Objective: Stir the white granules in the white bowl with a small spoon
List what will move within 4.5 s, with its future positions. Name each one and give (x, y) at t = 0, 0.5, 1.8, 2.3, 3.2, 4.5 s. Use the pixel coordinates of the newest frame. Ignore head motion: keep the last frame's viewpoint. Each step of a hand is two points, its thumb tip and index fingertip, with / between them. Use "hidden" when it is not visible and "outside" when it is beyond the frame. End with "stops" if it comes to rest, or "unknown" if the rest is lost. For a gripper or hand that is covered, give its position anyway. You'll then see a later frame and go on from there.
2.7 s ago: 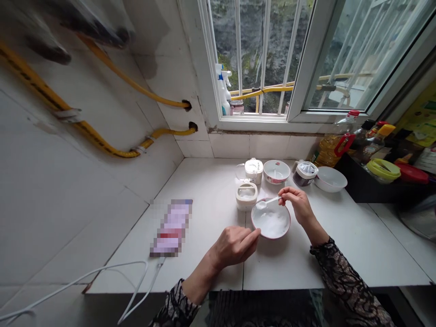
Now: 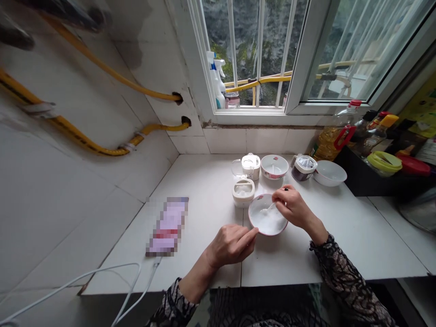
small white plastic spoon: (268, 210) (269, 209) (259, 187) (266, 196) (273, 210) (253, 190)
right hand: (278, 199)/(275, 206) (279, 199)/(276, 205) (277, 185)/(274, 186) (285, 191)/(279, 195) (283, 197)/(281, 203) (269, 193)/(259, 196)

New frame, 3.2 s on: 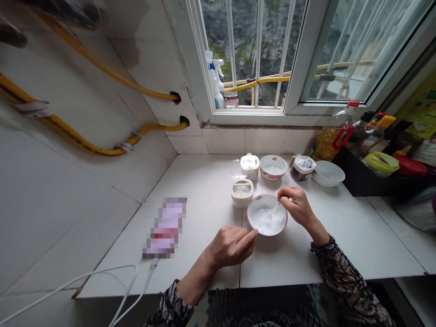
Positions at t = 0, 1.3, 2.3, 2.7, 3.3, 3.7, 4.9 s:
small white plastic spoon: (272, 211) (252, 191) (270, 212) (265, 195) (250, 194) (255, 189) (269, 207)
right hand: (282, 198)/(280, 204) (268, 194)/(258, 196) (279, 200)/(277, 203) (280, 190)/(278, 190) (267, 194)/(259, 196) (272, 191)/(267, 192) (283, 197)/(281, 199)

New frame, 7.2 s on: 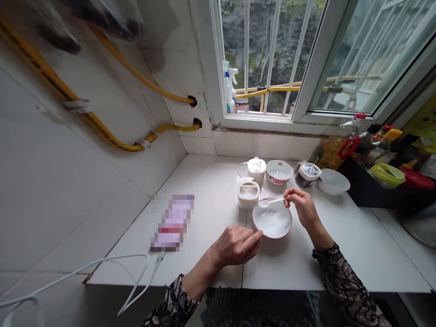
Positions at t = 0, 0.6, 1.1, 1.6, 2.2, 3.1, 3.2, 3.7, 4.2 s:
small white plastic spoon: (271, 202) (270, 196) (270, 219) (273, 214) (264, 188) (271, 217) (270, 218) (270, 213) (269, 208)
right hand: (286, 196)/(284, 197) (287, 198)/(282, 200) (282, 210)/(278, 216) (284, 205)/(282, 208) (282, 189)/(280, 190) (282, 208)/(278, 215) (281, 210)/(277, 215) (284, 204)/(282, 207) (285, 201)/(283, 202)

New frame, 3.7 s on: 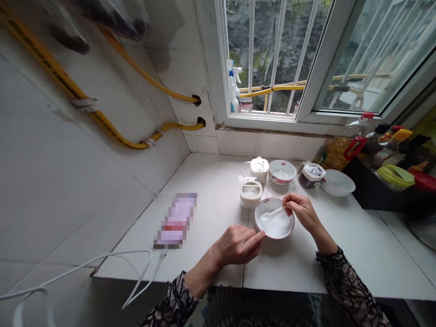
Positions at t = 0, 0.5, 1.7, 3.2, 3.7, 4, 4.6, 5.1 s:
small white plastic spoon: (272, 213) (272, 208) (274, 212) (263, 190) (278, 213) (274, 222) (275, 202) (262, 191)
right hand: (287, 204)/(284, 207) (288, 201)/(285, 203) (285, 205)/(280, 210) (279, 197)/(270, 198) (290, 207)/(286, 212) (285, 214)/(281, 220) (291, 197)/(289, 198) (278, 198)/(270, 200)

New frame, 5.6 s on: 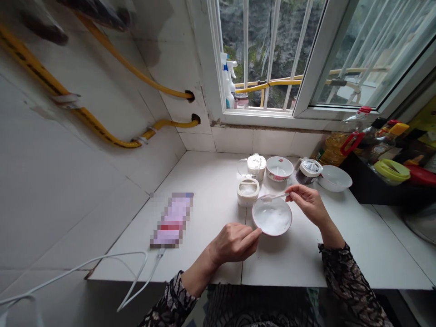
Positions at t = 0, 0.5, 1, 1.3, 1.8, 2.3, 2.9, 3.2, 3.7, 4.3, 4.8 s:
small white plastic spoon: (275, 197) (276, 216) (279, 213) (277, 207) (259, 185) (262, 187) (255, 190) (257, 183) (270, 199) (275, 210) (272, 210)
right hand: (288, 193)/(285, 193) (286, 208)/(282, 212) (291, 202)/(288, 204) (290, 198)/(288, 200) (272, 187)/(269, 187) (276, 182)/(273, 186) (267, 183)/(266, 185) (269, 182)/(266, 182) (281, 192)/(278, 194) (283, 202)/(279, 204) (283, 200)/(279, 201)

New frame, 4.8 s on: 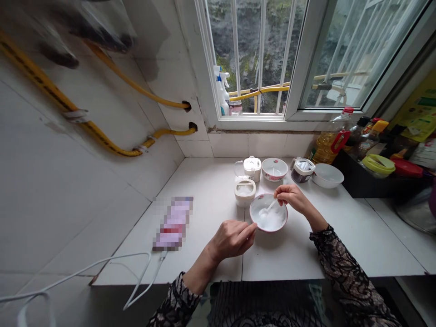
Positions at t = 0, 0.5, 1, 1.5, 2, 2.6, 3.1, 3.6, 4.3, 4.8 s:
small white plastic spoon: (268, 208) (267, 201) (256, 185) (266, 216) (269, 208) (265, 189) (260, 183) (269, 216) (264, 191) (257, 184)
right hand: (278, 197)/(275, 199) (278, 192)/(275, 193) (270, 187)/(265, 188) (273, 204)/(269, 211) (279, 195)/(276, 197) (276, 185)/(274, 185) (275, 183)/(269, 184) (276, 206)/(273, 212) (276, 186)/(274, 187) (273, 186)/(267, 186)

